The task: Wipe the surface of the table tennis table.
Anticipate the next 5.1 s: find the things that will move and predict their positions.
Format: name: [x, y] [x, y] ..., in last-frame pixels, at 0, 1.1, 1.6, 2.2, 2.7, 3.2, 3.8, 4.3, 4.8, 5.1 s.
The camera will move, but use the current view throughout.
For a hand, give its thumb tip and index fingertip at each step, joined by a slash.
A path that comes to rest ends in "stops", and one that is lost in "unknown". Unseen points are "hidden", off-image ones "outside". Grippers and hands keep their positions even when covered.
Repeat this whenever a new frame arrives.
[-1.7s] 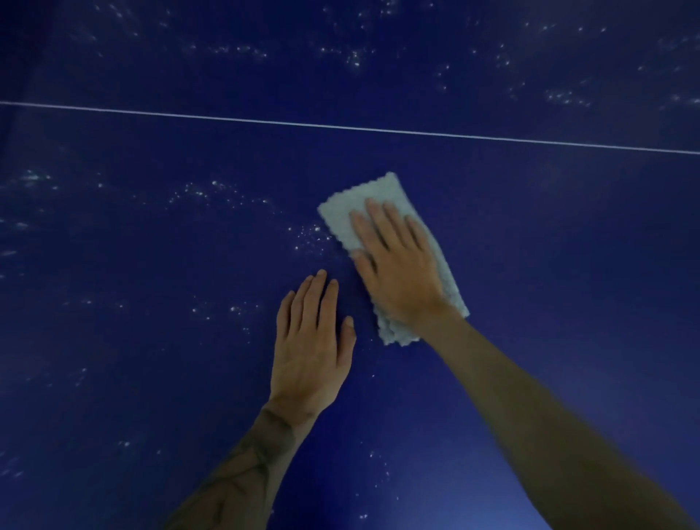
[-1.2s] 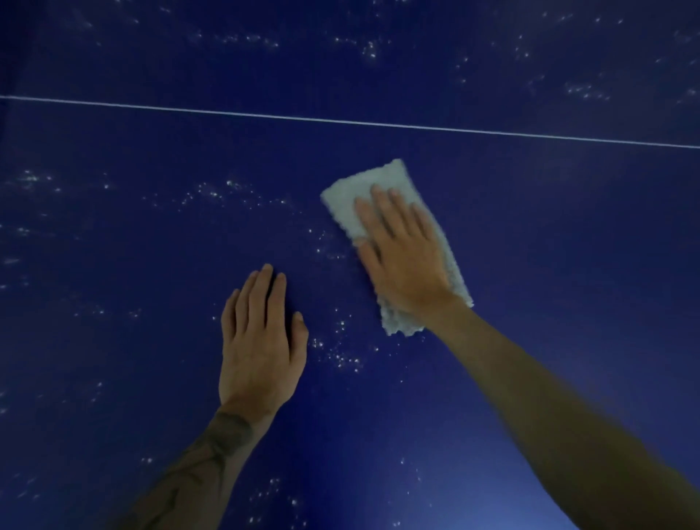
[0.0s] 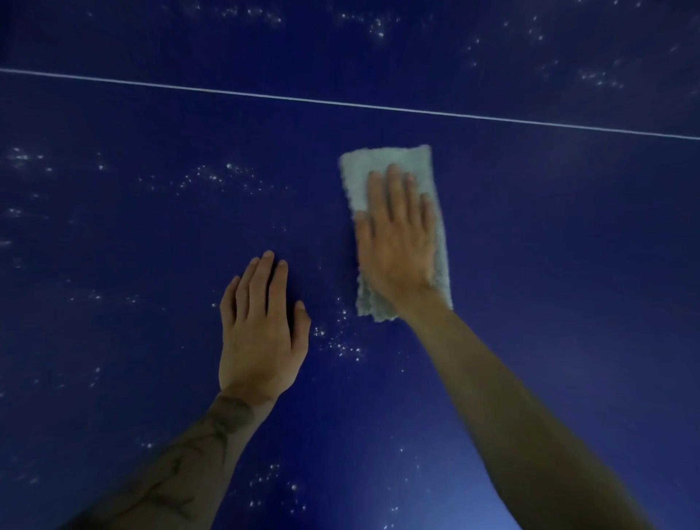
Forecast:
pale cleaning cloth: [396, 233] [386, 349] [379, 379] [440, 366] [442, 393] [437, 427] [406, 466] [397, 490] outside outside
left hand: [292, 301]/[272, 264] [288, 305]/[273, 266] [262, 384]/[248, 341] [257, 405]/[244, 360] [257, 406]/[244, 362] [242, 488]/[227, 438] [238, 505]/[225, 452] [237, 508]/[224, 455] [238, 504]/[226, 458] outside/[214, 482]
right hand: [364, 212]/[381, 171] [353, 335]/[360, 289] [346, 366]/[352, 316] [411, 340]/[433, 297] [414, 367]/[435, 323] [409, 403]/[433, 356] [371, 446]/[393, 392] [363, 471]/[387, 414] outside/[392, 473] outside

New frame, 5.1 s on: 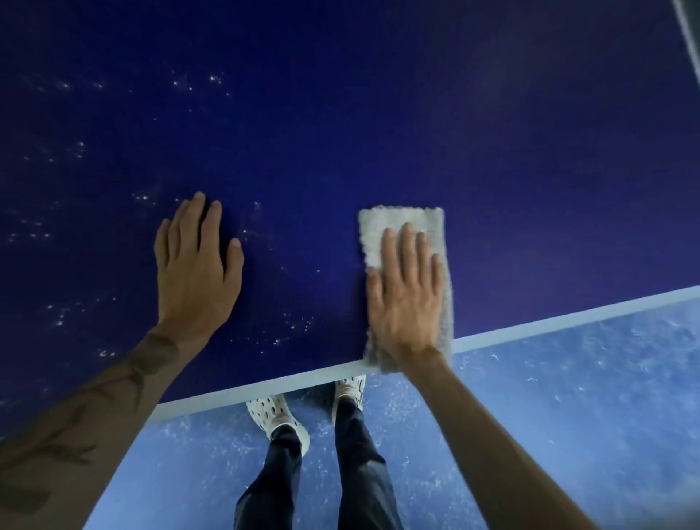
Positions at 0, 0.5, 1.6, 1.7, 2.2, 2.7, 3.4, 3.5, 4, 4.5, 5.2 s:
pale cleaning cloth: [406, 287] [371, 302] [233, 291] [277, 255] [275, 202] [266, 124] [169, 107] [194, 112] [200, 61] [199, 11] outside
left hand: [229, 239]/[208, 205] [216, 267]/[199, 232] [107, 246]/[91, 213] [107, 247]/[92, 213] [103, 238]/[91, 207] [84, 116]/[62, 85] [83, 117]/[64, 89] [83, 117]/[64, 89] [87, 120]/[66, 91] [86, 120]/[68, 96] [88, 122]/[71, 96]
right hand: [379, 266]/[398, 227] [342, 277]/[362, 239] [197, 282]/[199, 238] [245, 236]/[258, 197] [240, 184]/[251, 146] [233, 102]/[247, 65] [130, 95]/[133, 56] [159, 104]/[157, 66] [164, 51]/[164, 15] outside outside

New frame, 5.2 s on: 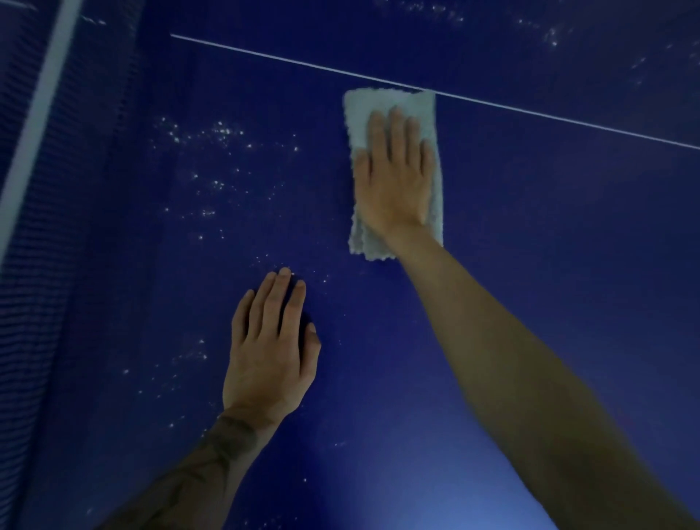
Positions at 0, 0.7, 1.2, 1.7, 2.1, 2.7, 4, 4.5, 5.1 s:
pale cleaning cloth: [394, 174] [374, 260] [388, 308] [377, 341] [356, 396] [386, 421] outside outside outside
left hand: [304, 322]/[291, 283] [300, 320]/[290, 284] [248, 361]/[235, 322] [223, 387]/[207, 346] [221, 387]/[207, 345] [216, 386]/[206, 349] [150, 505]/[148, 454] stops
right hand: [363, 150]/[381, 111] [339, 252]/[338, 206] [354, 293]/[359, 247] [344, 327]/[349, 279] [322, 384]/[323, 336] [360, 391]/[381, 345] outside/[260, 510] outside/[265, 519] outside/[338, 509]

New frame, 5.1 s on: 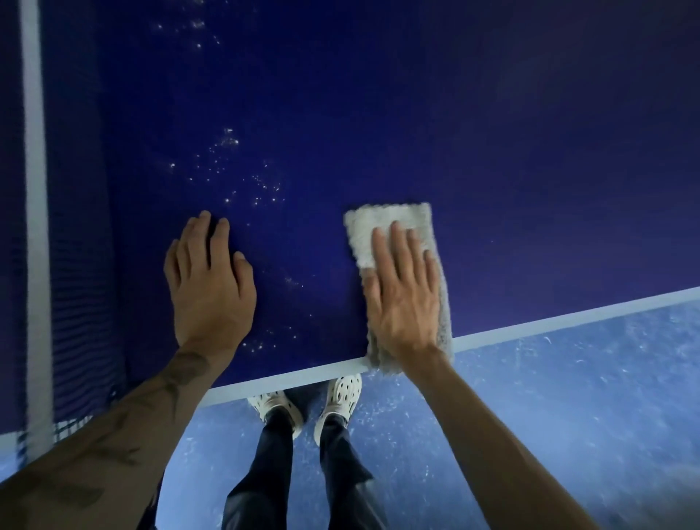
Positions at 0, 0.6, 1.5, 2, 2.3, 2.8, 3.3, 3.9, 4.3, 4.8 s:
pale cleaning cloth: [399, 286] [468, 302] [348, 284] [301, 258] [284, 178] [259, 114] [239, 41] [203, 24] outside outside
left hand: [230, 253]/[215, 223] [231, 254]/[216, 224] [229, 253]/[214, 223] [171, 168]/[155, 139] [171, 165]/[156, 135] [170, 163]/[157, 139] [157, 112]/[135, 86] [159, 113]/[138, 89] stops
right hand: [372, 268]/[384, 229] [446, 277]/[471, 248] [315, 274]/[321, 231] [266, 246]/[270, 201] [251, 153]/[272, 114] [222, 93]/[232, 52] [200, 20]/outside [162, 17]/outside outside outside

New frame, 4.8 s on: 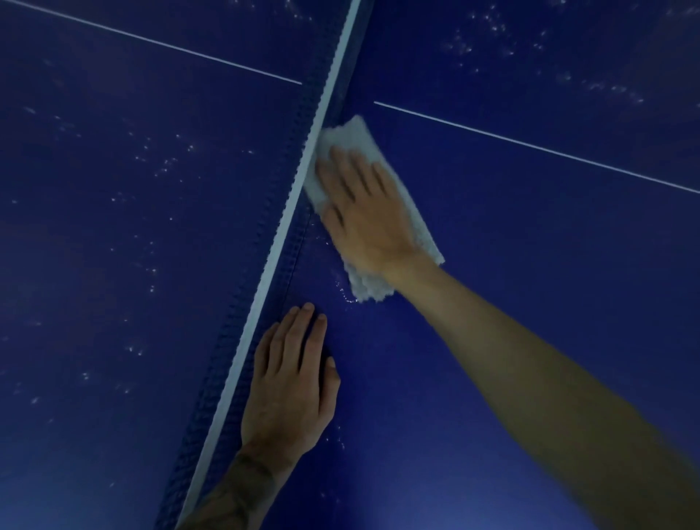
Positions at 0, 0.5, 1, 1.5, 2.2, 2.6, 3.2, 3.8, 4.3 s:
pale cleaning cloth: [369, 210] [362, 231] [372, 280] [375, 304] [366, 307] [383, 311] [347, 375] [309, 493] outside
left hand: [326, 357]/[316, 316] [326, 356]/[314, 316] [325, 355]/[314, 314] [312, 384]/[308, 354] [275, 448]/[265, 405] [275, 448]/[265, 405] [271, 446]/[265, 413] outside/[226, 499] outside/[222, 519]
right hand: [326, 199]/[327, 157] [317, 228]/[310, 186] [331, 280]/[317, 237] [337, 301]/[325, 257] [325, 293]/[332, 245] [347, 293]/[356, 246] [306, 362]/[311, 309] [266, 488]/[260, 433] outside/[291, 478]

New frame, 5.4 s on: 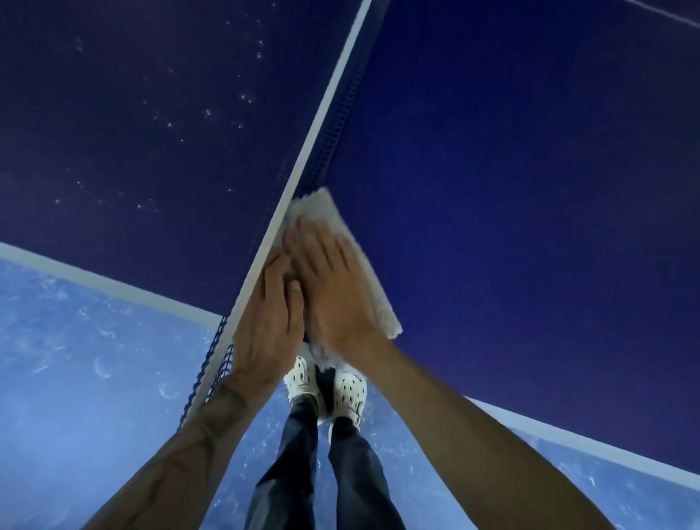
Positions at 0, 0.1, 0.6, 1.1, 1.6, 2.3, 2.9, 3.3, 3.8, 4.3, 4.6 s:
pale cleaning cloth: [331, 279] [337, 301] [331, 321] [320, 354] [263, 493] outside outside [160, 71] [282, 4] outside outside
left hand: [288, 277]/[287, 259] [287, 284]/[283, 266] [276, 325]/[277, 300] [262, 433]/[269, 398] outside/[208, 515] outside outside [48, 79]/[70, 45] outside outside outside
right hand: [295, 276]/[295, 232] [305, 304]/[299, 261] [297, 308]/[307, 263] [313, 359]/[304, 326] [274, 491]/[252, 460] outside/[15, 441] outside/[19, 177] [166, 64]/[187, 24] outside outside outside

